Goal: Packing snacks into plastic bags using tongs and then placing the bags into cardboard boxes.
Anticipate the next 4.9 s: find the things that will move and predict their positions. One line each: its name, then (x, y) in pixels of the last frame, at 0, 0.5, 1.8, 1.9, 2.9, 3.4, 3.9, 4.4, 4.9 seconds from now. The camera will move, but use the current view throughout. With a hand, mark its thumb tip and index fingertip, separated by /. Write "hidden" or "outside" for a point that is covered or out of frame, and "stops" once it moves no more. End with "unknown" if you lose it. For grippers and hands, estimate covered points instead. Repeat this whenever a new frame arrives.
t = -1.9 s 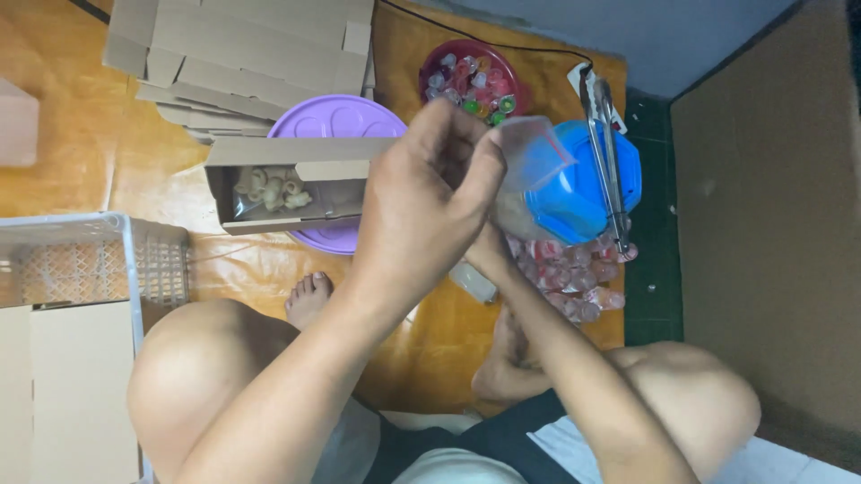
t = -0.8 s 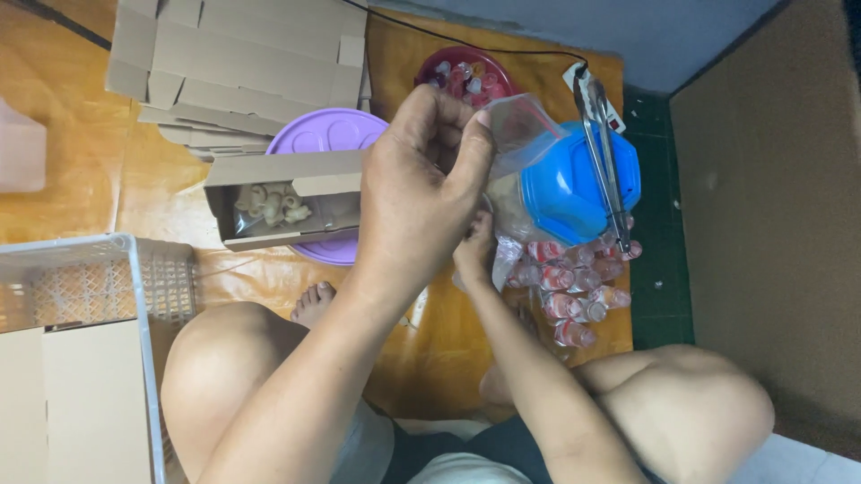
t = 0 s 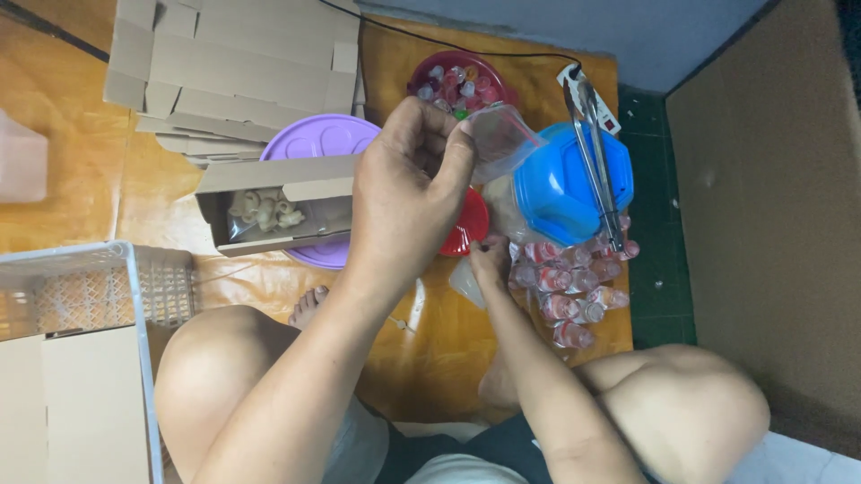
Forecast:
small clear zip bag with snack: (500, 142) (509, 157) (526, 206) (526, 205) (489, 209) (496, 232) (480, 243) (376, 251) (352, 236)
left hand: (464, 137)/(458, 147) (471, 137)/(476, 147) (500, 195)/(497, 188) (500, 185)/(499, 180) (467, 178)/(466, 184) (489, 215)/(486, 218) (464, 248)/(459, 239) (462, 230)/(464, 214) (529, 290)/(521, 281)
right hand: (477, 243)/(487, 242) (573, 159)/(551, 157) (588, 178)/(585, 176) (590, 176)/(588, 174) (534, 202)/(536, 193) (509, 231)/(510, 222) (487, 258)/(485, 242) (434, 264)/(428, 255) (362, 235)/(359, 235)

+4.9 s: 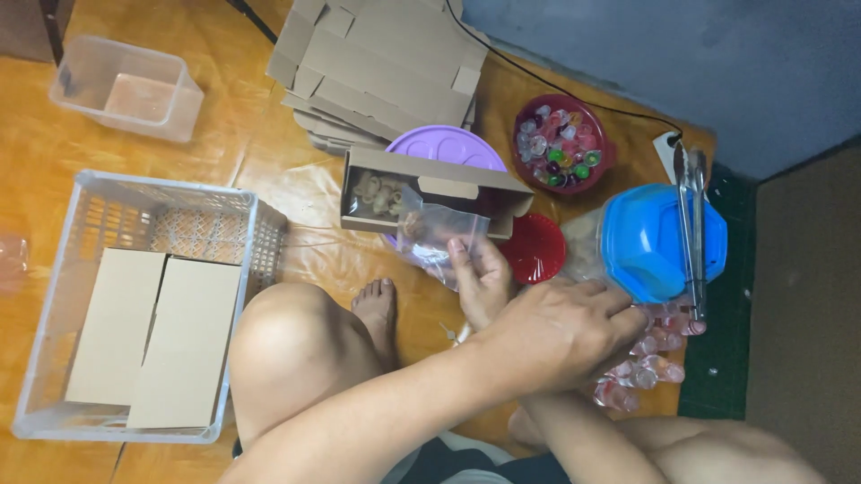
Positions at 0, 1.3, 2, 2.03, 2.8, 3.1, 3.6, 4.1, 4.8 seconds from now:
small clear zip bag with snack: (439, 239) (396, 205) (376, 201) (374, 198) (401, 215) stops
left hand: (631, 334)/(625, 323) (614, 365)/(620, 349) (616, 365)/(621, 348) (617, 365)/(626, 347) (674, 282)/(677, 272) (611, 159)/(580, 184) (469, 178)/(463, 220) (541, 241)/(558, 206) (556, 251)/(562, 236)
right hand: (454, 241)/(449, 241) (405, 230)/(410, 203) (353, 214)/(355, 217) (350, 215)/(352, 214) (588, 346)/(583, 332) (748, 386)/(760, 366) (643, 398)/(647, 391) (627, 365)/(643, 345) (595, 351)/(609, 335)

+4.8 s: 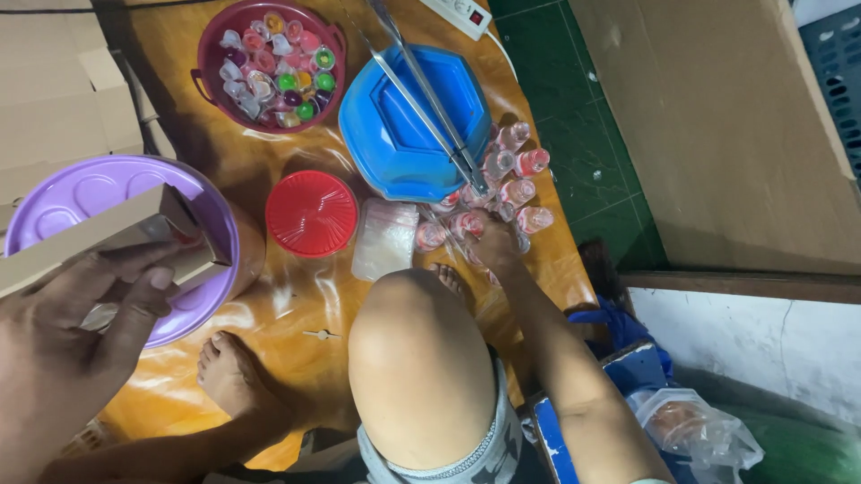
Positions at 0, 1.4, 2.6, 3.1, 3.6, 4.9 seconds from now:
sealed water cup with red label: (498, 272) (545, 208) (78, 346) (123, 346) (87, 376) (74, 398)
left hand: (154, 280)/(155, 253) (248, 330)/(239, 244) (120, 310)/(107, 234) (157, 281)/(155, 236) (141, 300)/(144, 257) (124, 313)/(130, 294)
right hand: (468, 237)/(472, 211) (597, 195)/(545, 192) (184, 270)/(161, 198) (207, 261)/(188, 223) (187, 276)/(171, 252) (204, 269)/(185, 252)

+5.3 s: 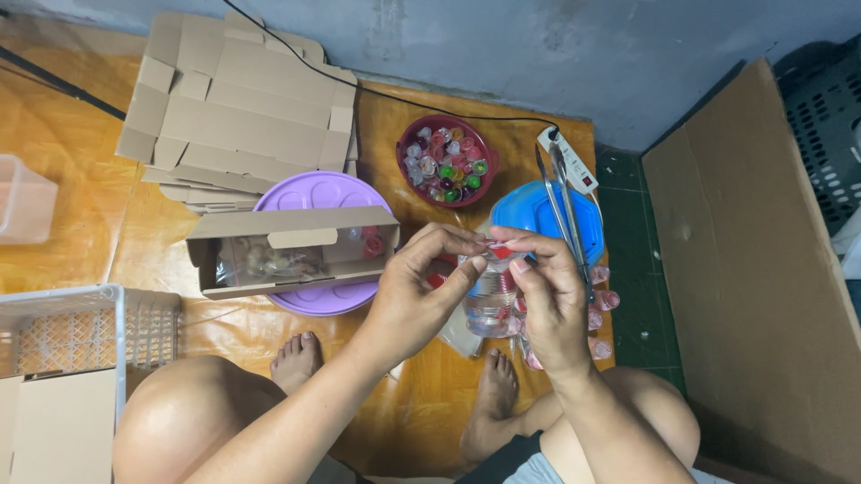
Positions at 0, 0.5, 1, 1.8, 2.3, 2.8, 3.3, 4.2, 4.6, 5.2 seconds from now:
sealed water cup with red label: (491, 290) (488, 290) (487, 290) (492, 287) (492, 288) (486, 290) (466, 253) (433, 237) (453, 243) (447, 246)
left hand: (480, 263)/(484, 255) (483, 269)/(482, 247) (486, 266)/(486, 253) (480, 257)/(485, 247) (476, 255)/(482, 247) (481, 261)/(476, 250) (453, 233)/(449, 218) (423, 226)/(403, 211) (419, 215)/(418, 208) (434, 246)/(422, 217)
right hand: (518, 262)/(509, 249) (510, 261)/(506, 252) (507, 260)/(503, 254) (515, 258)/(509, 252) (514, 257)/(512, 251) (506, 258)/(504, 251) (465, 278)/(495, 211) (420, 266)/(444, 201) (458, 255)/(464, 207) (441, 272)/(454, 213)

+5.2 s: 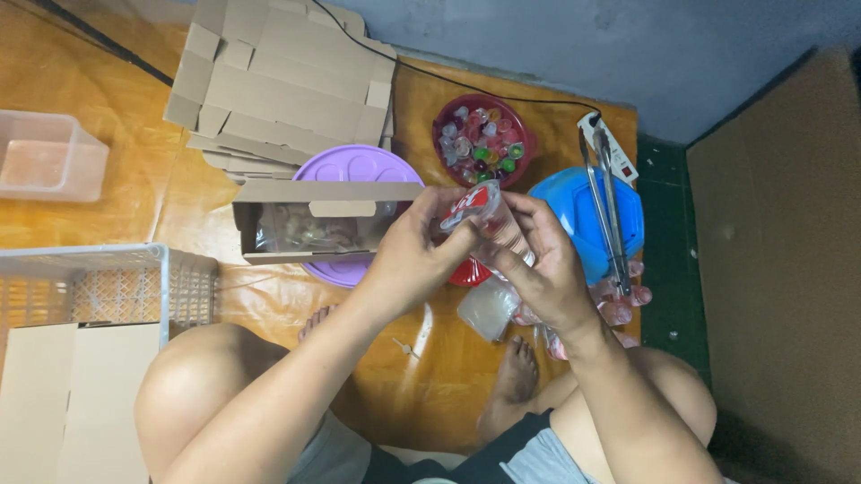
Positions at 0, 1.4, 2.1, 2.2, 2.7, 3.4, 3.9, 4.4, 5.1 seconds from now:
sealed water cup with red label: (490, 229) (413, 238) (389, 225) (389, 225) (383, 226) (384, 226) (388, 219) stops
left hand: (479, 227)/(466, 198) (342, 216)/(332, 166) (334, 216)/(332, 199) (337, 216)/(334, 199) (340, 225)/(340, 198) (335, 208)/(341, 197) (348, 209)/(349, 192) (381, 171)/(379, 148) (482, 167)/(466, 183)
right hand: (483, 253)/(499, 197) (412, 266)/(420, 215) (401, 244)/(402, 211) (405, 245)/(404, 215) (390, 247)/(402, 233) (384, 239)/(393, 230) (402, 241)/(406, 210) (589, 227)/(590, 189) (554, 381)/(552, 374)

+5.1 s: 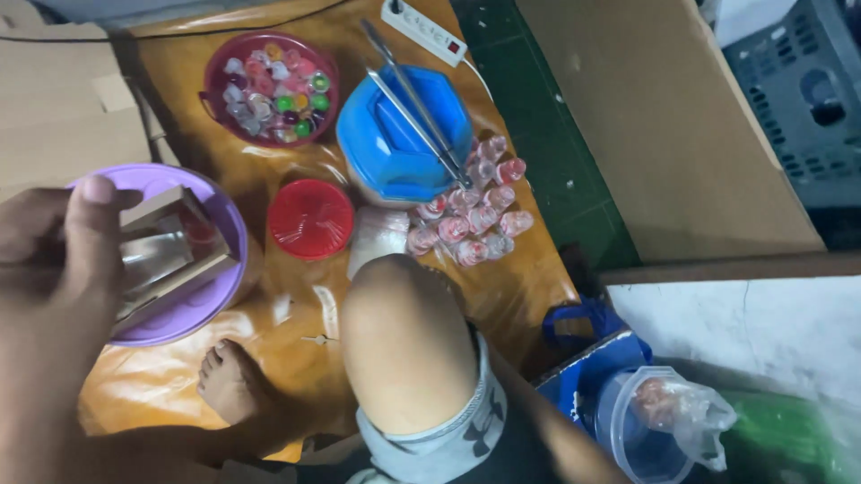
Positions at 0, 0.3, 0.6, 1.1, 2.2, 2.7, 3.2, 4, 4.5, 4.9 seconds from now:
small clear zip bag with snack: hidden hidden hidden hidden outside outside (53, 322) (9, 349) stops
empty clear zip bag: hidden hidden hidden hidden hidden hidden (371, 253) (371, 253) (370, 251) (276, 258)
left hand: (94, 187)/(117, 210) (140, 202)/(144, 216) (172, 212)/(176, 222) (182, 214)/(180, 212) outside outside (122, 337)/(75, 327) (201, 328)/(167, 274) (214, 320)/(167, 291) (217, 279)/(179, 202)
right hand: (464, 293)/(463, 286) (462, 284)/(467, 285) (453, 264)/(456, 252) (458, 269)/(462, 265) (236, 251)/(228, 243) (234, 301)/(231, 281) (300, 256)/(285, 233) (386, 275)/(385, 252) (387, 248)/(386, 242) (338, 211)/(322, 203)

